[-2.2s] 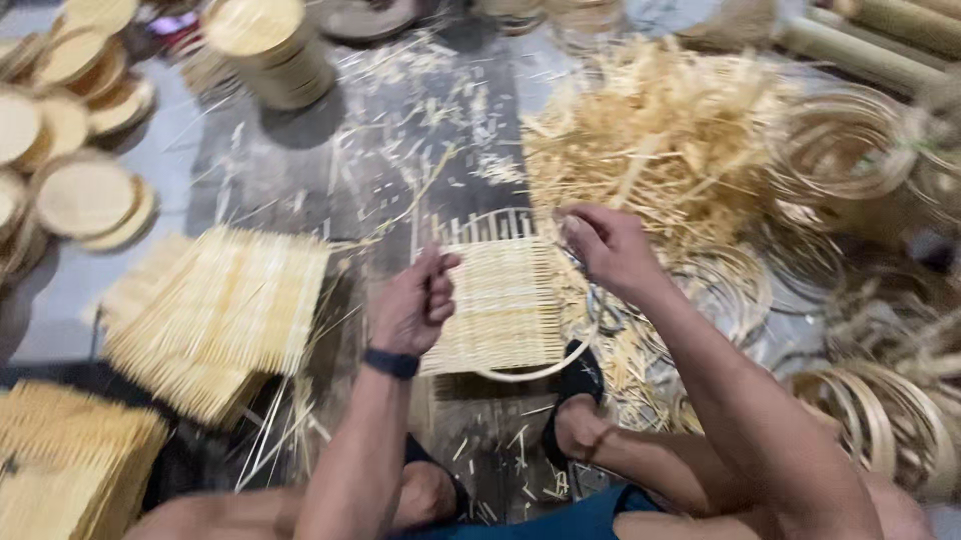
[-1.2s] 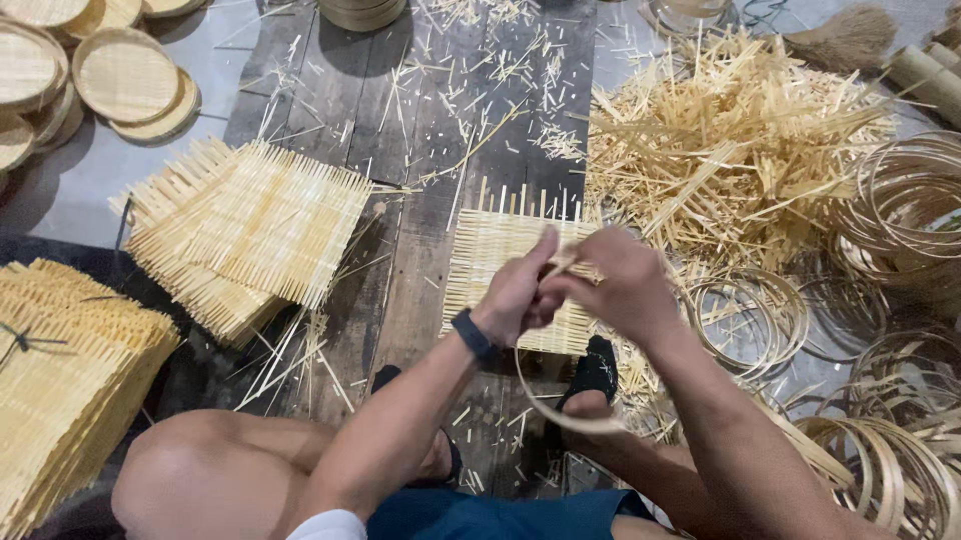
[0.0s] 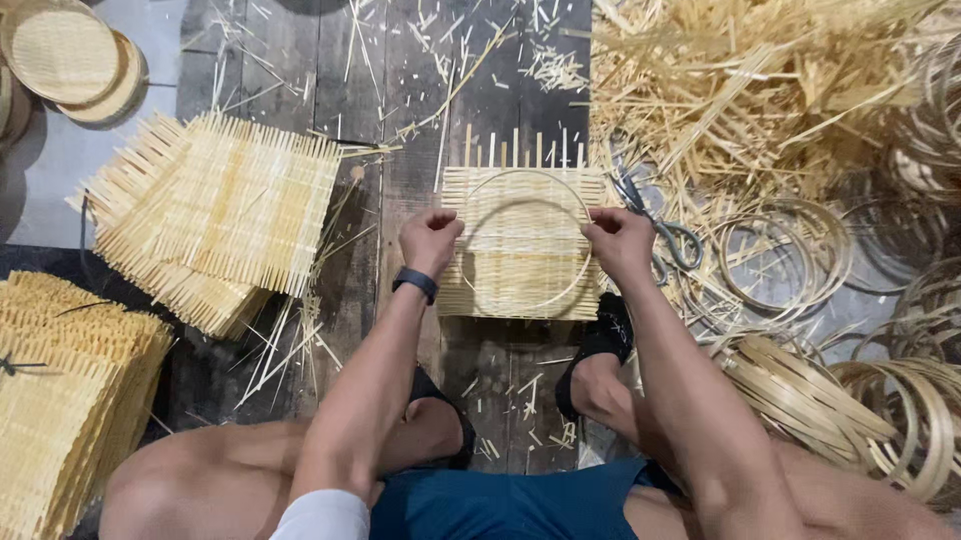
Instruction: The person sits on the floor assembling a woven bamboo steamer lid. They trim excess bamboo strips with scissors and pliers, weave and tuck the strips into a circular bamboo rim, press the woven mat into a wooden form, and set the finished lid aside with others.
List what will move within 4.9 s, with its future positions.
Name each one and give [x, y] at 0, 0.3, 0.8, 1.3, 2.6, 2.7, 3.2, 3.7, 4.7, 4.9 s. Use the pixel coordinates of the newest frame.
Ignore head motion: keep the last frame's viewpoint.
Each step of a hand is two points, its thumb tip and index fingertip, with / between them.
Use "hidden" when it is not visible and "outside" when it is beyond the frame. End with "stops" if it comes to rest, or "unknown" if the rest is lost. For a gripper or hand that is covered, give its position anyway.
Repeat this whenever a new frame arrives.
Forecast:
thin bamboo hoop: [526, 239] [520, 251] [514, 254] [510, 247] [530, 252] [529, 251] [522, 255] [522, 259] [520, 264] [521, 242]
left hand: [460, 219]/[455, 214] [458, 243]/[451, 234] [457, 243]/[453, 243] [452, 234]/[422, 223] [519, 192]/[520, 184] [518, 188]/[517, 186] [520, 190]/[518, 188] [523, 182]/[509, 198] [522, 188]/[506, 204] [535, 201]/[515, 182]
right hand: [586, 226]/[590, 216] [577, 239]/[582, 230] [571, 245]/[586, 241] [570, 238]/[581, 232] [492, 307]/[484, 258] [498, 298]/[482, 258] [531, 189]/[531, 183] [544, 195]/[546, 204] [543, 188]/[541, 213] [644, 185]/[655, 188]

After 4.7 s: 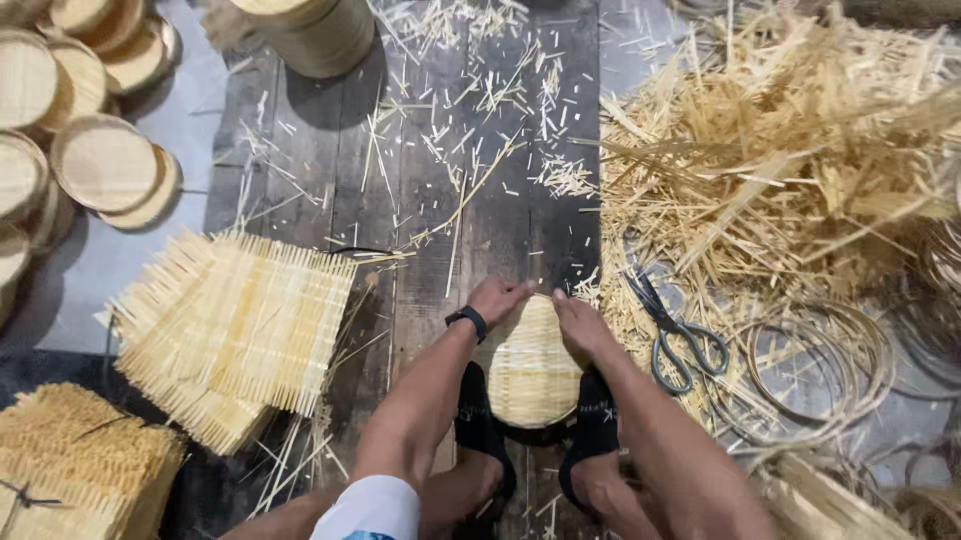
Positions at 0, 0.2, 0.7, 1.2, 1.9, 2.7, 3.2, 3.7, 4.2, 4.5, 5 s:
thin bamboo hoop: [535, 364] [533, 343] [524, 337] [528, 351] [532, 350] [536, 353] [549, 365] [539, 373] [543, 367] [542, 370] [528, 365]
woven bamboo mat: [535, 364] [534, 346] [527, 340] [531, 350] [534, 350] [537, 354] [550, 367] [542, 373] [543, 367] [542, 370] [530, 365]
round wooden form with block handle: hidden [535, 350] [524, 337] [529, 352] [533, 351] [539, 354] [550, 367] [541, 375] [544, 369] [543, 371] [529, 366]
large metal scissors: [671, 327] [671, 327] [662, 322] [673, 365] [636, 385] [644, 379] [639, 363] [617, 350] [624, 353] [613, 349] [624, 348]
left hand: [535, 288]/[520, 300] [548, 308]/[527, 285] [517, 382]/[503, 350] [561, 377]/[550, 339] [564, 373]/[513, 318] [569, 382]/[527, 313] [576, 397]/[547, 326] [560, 400]/[561, 332] [559, 406]/[541, 336] [538, 410]/[540, 338] [554, 409]/[537, 330]
right hand: [555, 290]/[555, 310] [660, 296]/[672, 294] [663, 366]/[690, 339] [646, 402]/[657, 407] [611, 381]/[614, 410] [629, 402]/[658, 410] [639, 377]/[671, 366] [626, 370]/[651, 350] [644, 369]/[660, 363] [635, 369]/[656, 354] [637, 371]/[657, 364]

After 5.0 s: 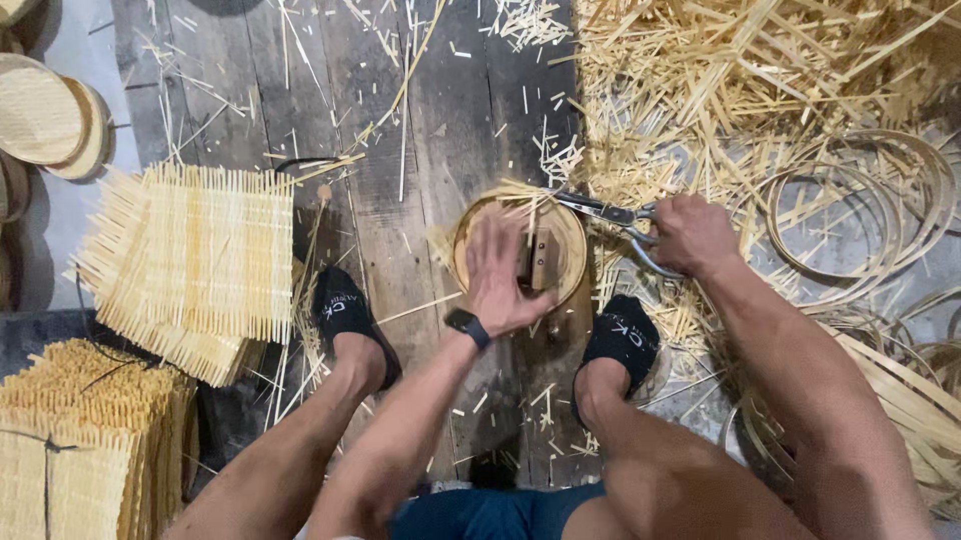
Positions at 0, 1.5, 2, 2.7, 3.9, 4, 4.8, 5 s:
thin bamboo hoop: [520, 253] [525, 255] [517, 252] [518, 259] [534, 276] [533, 274] [534, 257] [532, 256]
woven bamboo mat: [520, 253] [525, 255] [517, 252] [518, 259] [534, 276] [533, 274] [534, 257] [532, 256]
round wooden form with block handle: [521, 255] [525, 255] [517, 254] [518, 261] [533, 279] [532, 277] [533, 260] [533, 258]
large metal scissors: [625, 219] [601, 215] [611, 214] [592, 211] [672, 189] stops
left hand: [547, 297]/[516, 213] [561, 281]/[514, 209] [528, 308]/[535, 224] [504, 289]/[555, 258] [497, 203]/[493, 199] [483, 238]/[480, 237] [499, 303]/[505, 296] [497, 295]/[502, 293]
right hand: [642, 243]/[666, 232] [630, 227]/[650, 209] [625, 234]/[654, 218] [614, 223]/[634, 197] [614, 241]/[602, 249] [602, 263]/[598, 268] [578, 295]/[577, 302] [577, 295]/[577, 305]

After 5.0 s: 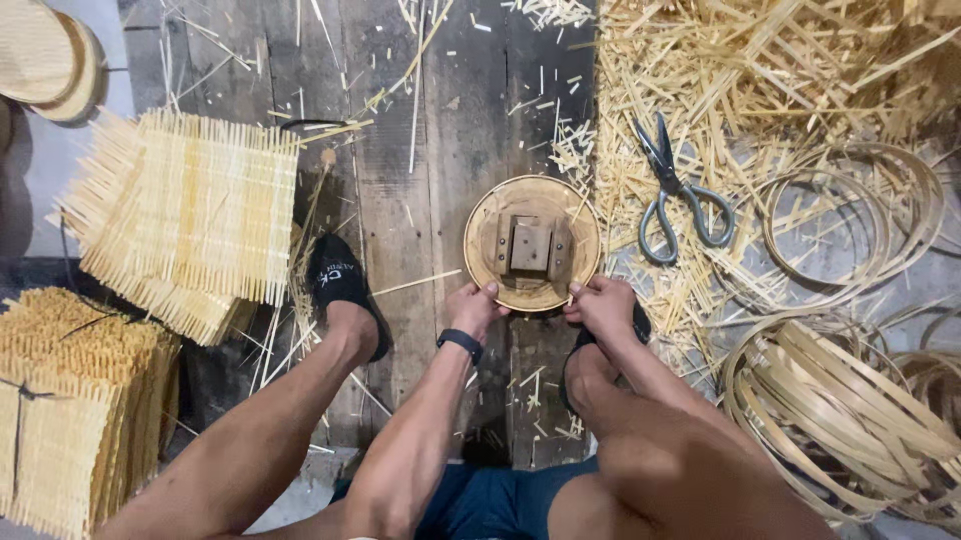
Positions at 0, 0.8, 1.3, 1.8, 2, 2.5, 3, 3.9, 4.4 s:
thin bamboo hoop: [532, 243] [573, 206] [546, 207] [570, 218] [549, 228] [468, 147] outside stops
woven bamboo mat: [532, 243] [572, 203] [545, 203] [571, 214] [546, 224] [468, 147] outside stops
round wooden form with block handle: [532, 246] [582, 222] [561, 218] [567, 222] [556, 236] [615, 232] [543, 217] hidden hidden
woven bamboo mat: [215, 207] [215, 207] [215, 207] [215, 207] [215, 207] [215, 207] [215, 207] [512, 227] [517, 232]
left hand: [493, 280]/[497, 278] [510, 261]/[514, 212] [544, 206]/[541, 179] [558, 181]/[555, 174] [517, 173]/[517, 172] [422, 178]/[435, 178] [478, 197]/[490, 196] [494, 295]/[528, 272] [443, 234]/[441, 234]
right hand: [572, 286]/[571, 295] [597, 232]/[569, 221] [557, 245]/[553, 233] [551, 246]/[548, 236] [562, 253]/[555, 238] [657, 271]/[639, 239] [619, 219]/[579, 219] [601, 222]/[592, 218] [582, 241]/[586, 227]

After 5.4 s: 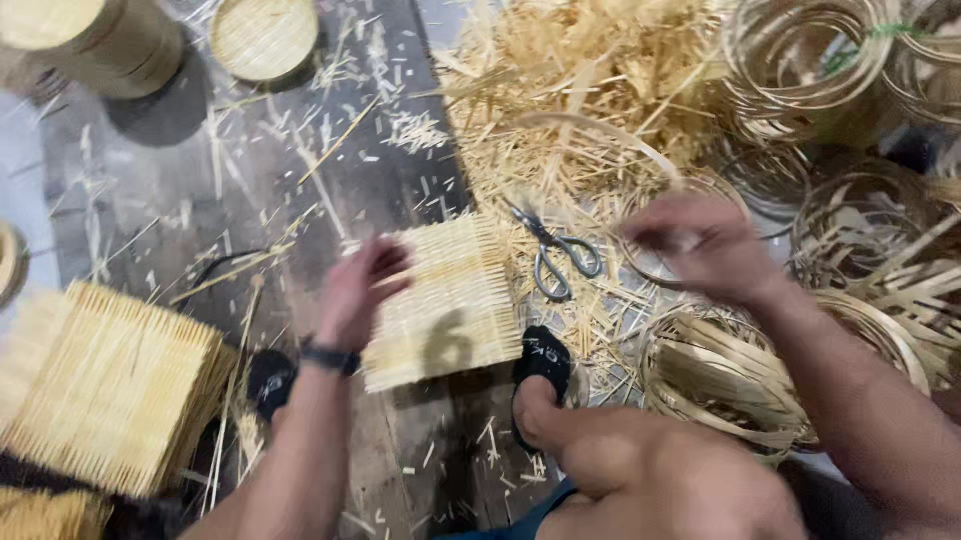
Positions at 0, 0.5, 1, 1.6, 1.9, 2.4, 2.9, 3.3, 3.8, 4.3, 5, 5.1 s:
round wooden form with block handle: hidden hidden hidden hidden hidden hidden hidden hidden hidden [430, 282] [428, 291] [438, 300]
large metal scissors: [550, 246] [550, 246] [550, 246] [550, 246] [550, 246] [550, 246] [550, 246] [550, 246] [550, 246] [550, 246] [562, 268] [570, 275]
woven bamboo mat: [441, 300] [441, 300] [441, 300] [441, 300] [441, 300] [441, 300] [436, 284] [442, 280] [446, 304] [427, 286] [425, 289] [437, 297]
thin bamboo hoop: [598, 183] [459, 266] [437, 276] [436, 294] [437, 295] [443, 294] [445, 295] [450, 290] [449, 306] [429, 286] [428, 290] [438, 300]
left hand: [367, 238]/[394, 244] [354, 238]/[367, 261] [344, 236]/[351, 261] [378, 301]/[371, 279] [376, 303]/[363, 297] [381, 296]/[374, 295] [407, 258]/[392, 238] [427, 235]/[432, 235] [429, 238]/[428, 244] [428, 317]/[432, 303] [456, 309]/[436, 274] [463, 315]/[449, 280]
right hand: [647, 245]/[624, 234] [521, 176]/[516, 215] [510, 202]/[510, 241] [488, 265]/[495, 260] [490, 270]/[497, 261] [493, 267]/[500, 261] [447, 308]/[454, 268] [420, 358]/[409, 310] [452, 239]/[454, 252] [583, 264]/[598, 250] [560, 301]/[571, 291] [557, 294]/[582, 304]

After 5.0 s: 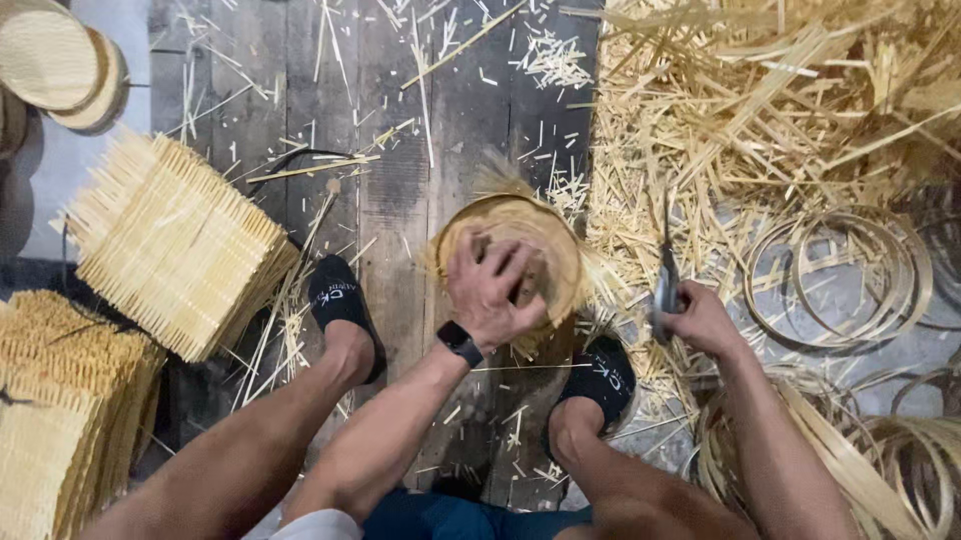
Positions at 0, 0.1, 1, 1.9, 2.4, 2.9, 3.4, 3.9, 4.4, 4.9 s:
round wooden form with block handle: [509, 264] [516, 274] [523, 270] [535, 284] [522, 281] [529, 289] [517, 290] [519, 282] [522, 288] [521, 297]
large metal scissors: [667, 282] [673, 295] [616, 252] [611, 256] [619, 257] [601, 251] [600, 256] [611, 253] [603, 253] [592, 254]
woven bamboo mat: [508, 264] [516, 275] [520, 275] [530, 284] [516, 282] [526, 289] [517, 290] [519, 282] [522, 288] [521, 297]
thin bamboo hoop: [509, 262] [516, 274] [520, 271] [533, 284] [522, 281] [529, 289] [517, 290] [519, 282] [522, 288] [521, 297]
left hand: [533, 294]/[524, 248] [538, 300]/[535, 257] [534, 311]/[532, 230] [533, 322]/[558, 255] [553, 326]/[545, 256] [544, 332]/[569, 282] [530, 336]/[565, 301] [535, 319]/[524, 247] [514, 330]/[545, 266] [543, 344]/[565, 284]
right hand: [648, 315]/[665, 306] [649, 308]/[672, 326] [632, 265]/[655, 261] [642, 268]/[660, 269] [629, 268]/[654, 250] [627, 271]/[654, 260] [628, 263]/[644, 256] [631, 268]/[646, 256] [623, 273]/[652, 250] [612, 271]/[640, 255]

